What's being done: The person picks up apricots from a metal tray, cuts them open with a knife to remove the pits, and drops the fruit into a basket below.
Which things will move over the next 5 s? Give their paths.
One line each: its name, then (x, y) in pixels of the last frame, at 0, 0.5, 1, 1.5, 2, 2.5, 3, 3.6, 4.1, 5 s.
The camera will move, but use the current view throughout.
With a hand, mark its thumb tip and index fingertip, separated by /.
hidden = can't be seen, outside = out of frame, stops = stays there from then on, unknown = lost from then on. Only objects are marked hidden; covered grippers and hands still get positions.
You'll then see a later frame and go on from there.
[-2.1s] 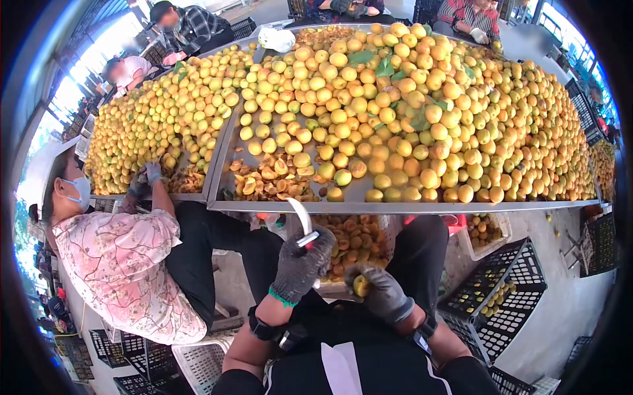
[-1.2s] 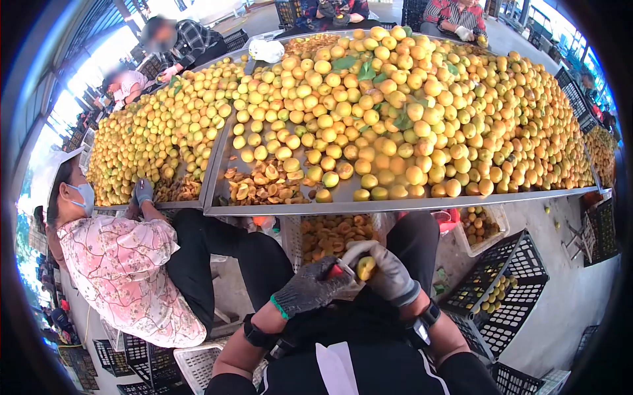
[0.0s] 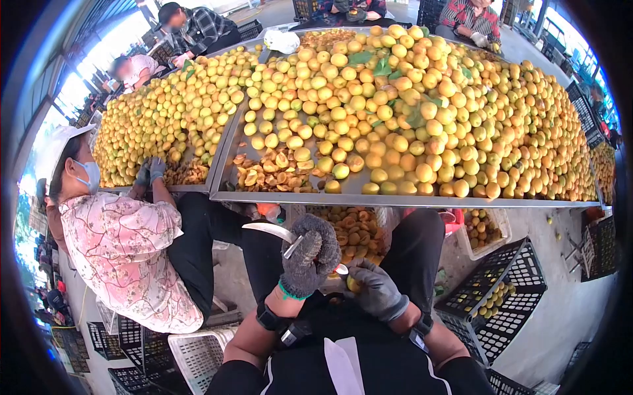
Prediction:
curved knife with red handle: (296, 242) (300, 235) (295, 237) (329, 266) (332, 264) (300, 233) (285, 233) (294, 242) stops
yellow-green apricot: (354, 283) (356, 274) (345, 273) (350, 263) (349, 262) (348, 261) (347, 275) (348, 282) (345, 290) (341, 295)
left hand: (314, 235)/(323, 232) (319, 228)/(326, 231) (314, 235)/(321, 233) (355, 276)/(355, 250) (350, 269)/(355, 254) (327, 236)/(331, 224) (310, 232)/(317, 223) (319, 237)/(322, 227) (322, 240)/(328, 234) (320, 242)/(326, 235)
right hand: (355, 269)/(348, 267) (348, 283)/(347, 264) (350, 266)/(338, 259) (359, 255)/(343, 254) (352, 273)/(344, 243) (345, 262)/(339, 254) (333, 282)/(330, 270) (336, 287)/(335, 274) (337, 296)/(337, 279) (330, 305)/(336, 282)

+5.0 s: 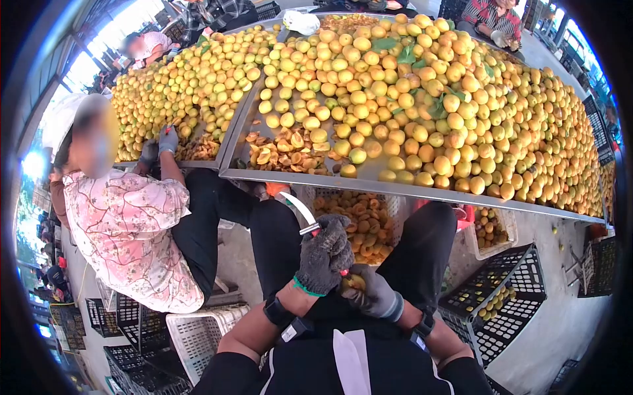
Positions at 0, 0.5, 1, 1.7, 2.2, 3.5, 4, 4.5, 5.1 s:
curved knife with red handle: (314, 226) (328, 231) (320, 227) (314, 227) (361, 253) (356, 259) (349, 266) (348, 269) (348, 271)
yellow-green apricot: (353, 284) (352, 276) (355, 285) (374, 255) (380, 253) (389, 253) (382, 256) (378, 255) (377, 263)
left hand: (337, 228)/(344, 221) (359, 233)/(362, 225) (345, 229)/(352, 225) (337, 220)/(338, 215) (360, 259)/(356, 242) (360, 273)/(348, 255) (351, 279)/(341, 258) (349, 274)/(344, 256) (348, 281)/(343, 262)
right hand: (341, 294)/(349, 270) (341, 290)/(340, 271) (343, 300)/(347, 270) (380, 256)/(367, 241) (384, 243)/(373, 233) (388, 261)/(382, 230) (365, 274)/(371, 246) (360, 274)/(373, 249) (359, 282)/(367, 256)

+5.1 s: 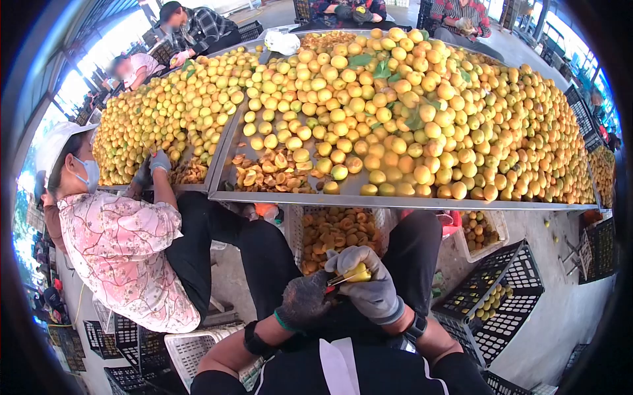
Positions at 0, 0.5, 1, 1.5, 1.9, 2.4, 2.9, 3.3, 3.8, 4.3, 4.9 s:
curved knife with red handle: (334, 283) (339, 266) (344, 272) (343, 270) (332, 256) (328, 261) (331, 241) (326, 231) (307, 234) (302, 238) (296, 243)
yellow-green apricot: (358, 273) (355, 257) (360, 263) (360, 260) (358, 259) (349, 268) (355, 252) (353, 238) (365, 243) (368, 245) (348, 228)
left hand: (335, 293)/(330, 274) (336, 275)/(332, 260) (344, 281)/(338, 262) (346, 282)/(343, 267) (344, 274)/(338, 251) (347, 277)/(341, 254) (353, 252)/(348, 241) (350, 240)/(349, 233) (330, 240)/(331, 237) unknown
right hand: (343, 292)/(347, 267) (344, 257)/(347, 228) (360, 283)/(348, 236) (361, 280)/(349, 236) (352, 266)/(351, 250) (351, 280)/(339, 258) (356, 259)/(348, 242) (349, 253)/(349, 232) (371, 244)/(358, 231) (374, 240)/(361, 238) (358, 223)/(344, 222)

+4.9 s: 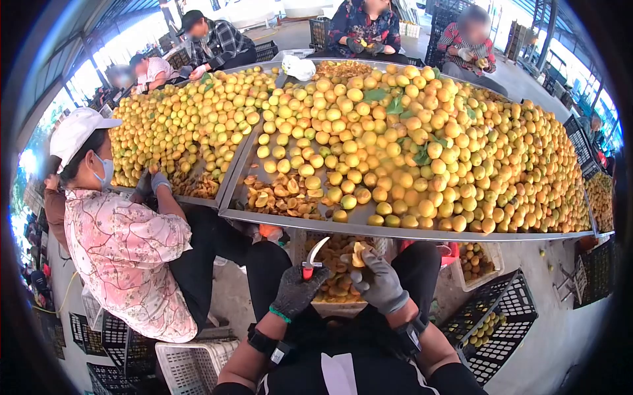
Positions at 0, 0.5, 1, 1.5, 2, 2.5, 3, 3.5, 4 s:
curved knife with red handle: (309, 266) (328, 280) (334, 284) (334, 282) (340, 282) (341, 288) (339, 289) (343, 291) (344, 283)
yellow-green apricot: (359, 255) (365, 269) (375, 278) (380, 276) (383, 281) (366, 286) (367, 284) (369, 284) (369, 277)
left hand: (327, 273)/(324, 269) (335, 287)/(329, 274) (341, 290)/(341, 275) (347, 286)/(341, 279) (352, 292)/(344, 284) (346, 299)/(341, 285) (347, 301)/(341, 287) (349, 299)/(344, 290) (343, 291)/(343, 279)
right hand: (369, 251)/(356, 249) (371, 273)/(360, 254) (371, 291)/(372, 268) (383, 291)/(374, 261) (392, 286)/(379, 262) (376, 287)/(367, 272) (371, 288)/(364, 271) (375, 290)/(365, 270) (370, 285)/(367, 267)

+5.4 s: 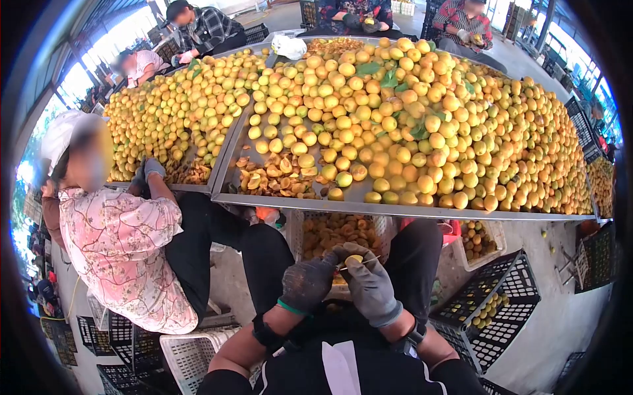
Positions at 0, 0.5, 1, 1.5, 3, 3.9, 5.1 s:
curved knife with red handle: (338, 269) (344, 270) (338, 261) (337, 263) (328, 263) (337, 267) (265, 229)
left hand: (330, 270)/(336, 255) (334, 269)/(336, 258) (332, 265)/(336, 251) (328, 264)/(335, 248) (328, 269)/(327, 253) (361, 278)/(356, 258) (278, 232)/(284, 234)
right hand: (351, 264)/(345, 248) (347, 267)/(362, 236) (349, 259)/(362, 232) (345, 267)/(360, 232) (358, 267)/(355, 245) (361, 275)/(346, 261) (317, 175)/(308, 170)

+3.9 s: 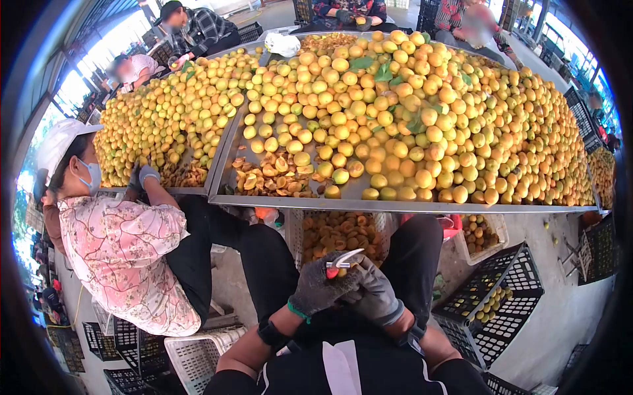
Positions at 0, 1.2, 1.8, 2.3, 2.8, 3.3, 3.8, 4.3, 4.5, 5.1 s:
curved knife with red handle: (333, 268) (262, 230) (262, 228) (283, 229) (328, 253) (338, 274) (340, 282) (342, 282) (314, 254) (341, 279)
yellow apricot: (295, 147) (295, 147) (300, 133) (316, 220) (346, 258) (354, 276) (354, 286) (355, 290) (365, 269) (370, 269)
left hand: (358, 279)/(352, 258) (275, 234)/(281, 234) (272, 233)/(281, 232) (297, 241)/(301, 237) (330, 270)/(323, 252) (340, 288)/(332, 273) (335, 297)/(334, 284) (336, 299)/(335, 277) (326, 282)/(324, 253) (336, 282)/(329, 263)
right hand: (358, 275)/(342, 261) (312, 174)/(303, 169) (290, 155)/(292, 138) (308, 218)/(307, 208) (338, 269)/(337, 251) (346, 293)/(342, 266) (340, 298)/(344, 276) (357, 282)/(342, 279) (361, 281)/(360, 257) (361, 285)/(363, 254)

